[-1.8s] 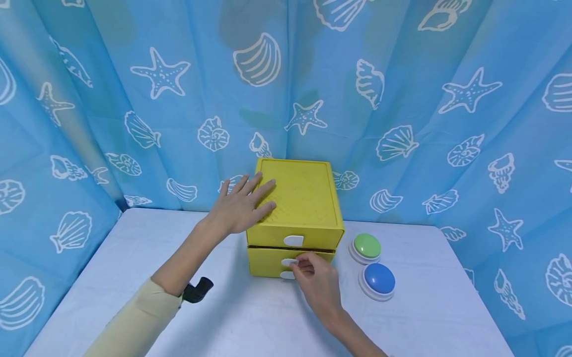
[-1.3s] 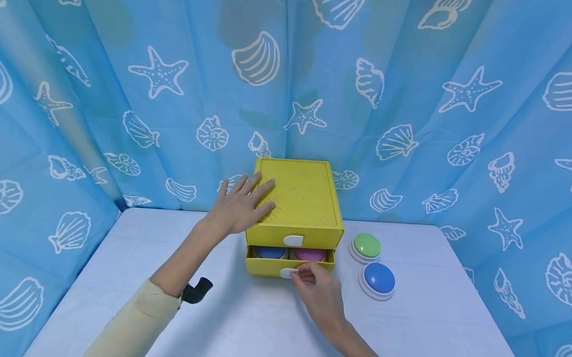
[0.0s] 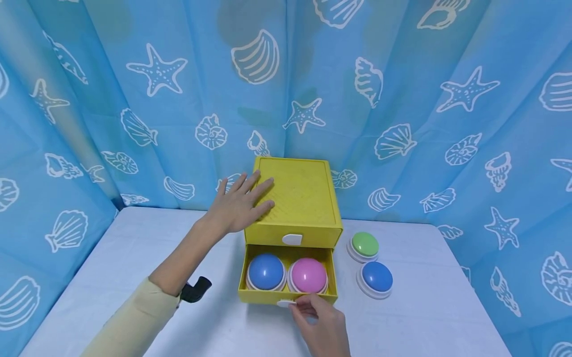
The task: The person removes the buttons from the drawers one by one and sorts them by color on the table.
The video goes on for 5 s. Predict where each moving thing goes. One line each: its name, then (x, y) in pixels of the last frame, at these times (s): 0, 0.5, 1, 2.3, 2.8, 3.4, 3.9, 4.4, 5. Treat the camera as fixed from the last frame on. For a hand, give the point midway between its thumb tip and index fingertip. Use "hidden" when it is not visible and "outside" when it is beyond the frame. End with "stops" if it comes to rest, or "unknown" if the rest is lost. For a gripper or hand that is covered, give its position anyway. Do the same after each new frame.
pink button with white base: (308, 276) (308, 276) (308, 276) (308, 276) (308, 276) (304, 290) (306, 290) (306, 290) (310, 280)
right hand: (296, 300) (296, 311) (295, 316) (315, 289) (310, 283) (306, 288) (305, 288) (306, 288) (309, 278)

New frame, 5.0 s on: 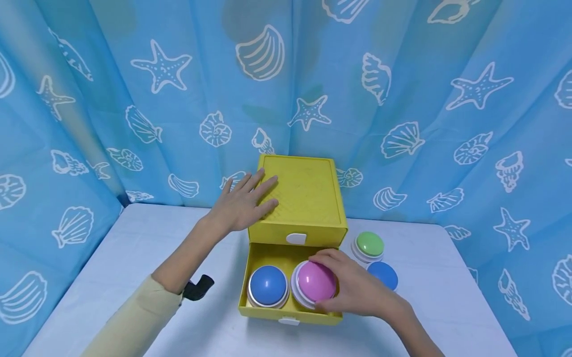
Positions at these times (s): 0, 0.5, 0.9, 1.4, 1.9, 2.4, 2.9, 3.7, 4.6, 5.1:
pink button with white base: (315, 283) (330, 275) (357, 275) (382, 290) (391, 312) (394, 322) (391, 320) stops
right hand: (313, 278) (331, 268) (354, 268) (376, 280) (385, 302) (388, 310) (385, 311) (384, 311) (361, 280) (319, 275)

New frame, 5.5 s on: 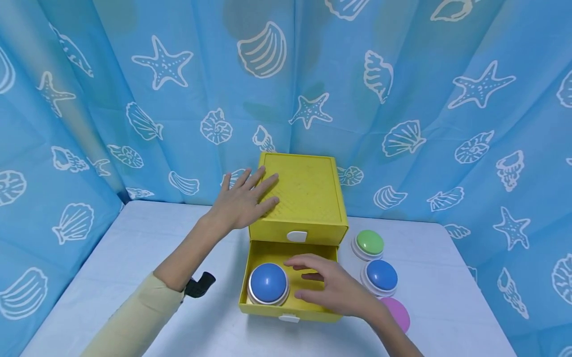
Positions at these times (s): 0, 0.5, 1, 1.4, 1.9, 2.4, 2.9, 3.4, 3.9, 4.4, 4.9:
blue button with white base: (268, 284) (268, 284) (268, 284) (268, 284) (276, 278) (296, 274) (326, 271) (369, 273) (403, 272) (418, 269) (422, 275)
right hand: (294, 274) (278, 280) (271, 278) (269, 279) (277, 275) (296, 269) (327, 264) (368, 265) (400, 265) (414, 262) (419, 268)

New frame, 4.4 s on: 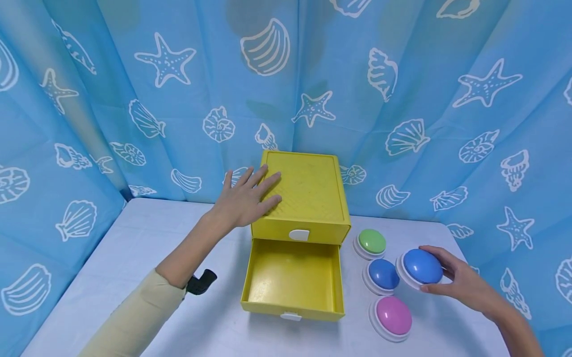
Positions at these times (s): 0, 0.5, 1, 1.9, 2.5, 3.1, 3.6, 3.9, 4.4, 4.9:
blue button with white base: (421, 269) (425, 274) (424, 279) (420, 282) stops
right hand: (417, 262) (421, 268) (421, 271) (415, 275) (416, 274) (418, 271) (405, 263) (393, 267) (361, 289) (321, 319)

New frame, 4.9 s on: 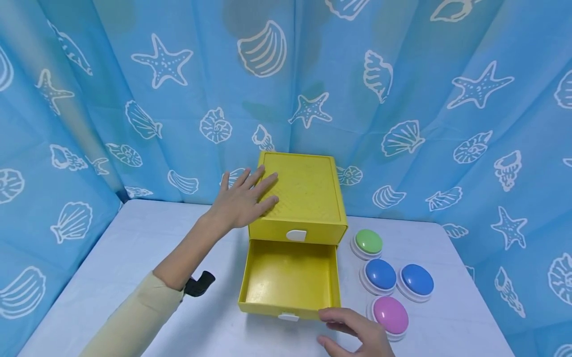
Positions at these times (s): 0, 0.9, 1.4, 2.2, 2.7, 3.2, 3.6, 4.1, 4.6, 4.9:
yellow plastic drawer with white handle: (290, 282) (290, 281) (291, 278) (292, 269) (293, 261) (292, 256) stops
right hand: (318, 319) (298, 319) (299, 313) (300, 293) (300, 273) (300, 256) (300, 254) (296, 265) stops

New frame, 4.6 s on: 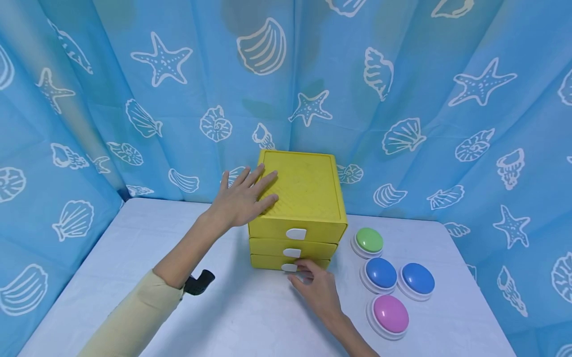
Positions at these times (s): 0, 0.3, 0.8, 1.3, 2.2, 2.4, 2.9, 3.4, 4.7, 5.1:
yellow plastic drawer with white handle: (290, 265) (290, 265) (290, 265) (289, 270) (288, 284) (288, 288) (288, 293) stops
pink button with white base: hidden hidden hidden (307, 283) (307, 283) (307, 283) (307, 283) (307, 283) (307, 283) (303, 296)
right hand: (295, 267) (294, 267) (294, 269) (297, 277) (297, 300) (296, 308) (294, 324) (295, 327) (307, 287) (304, 289)

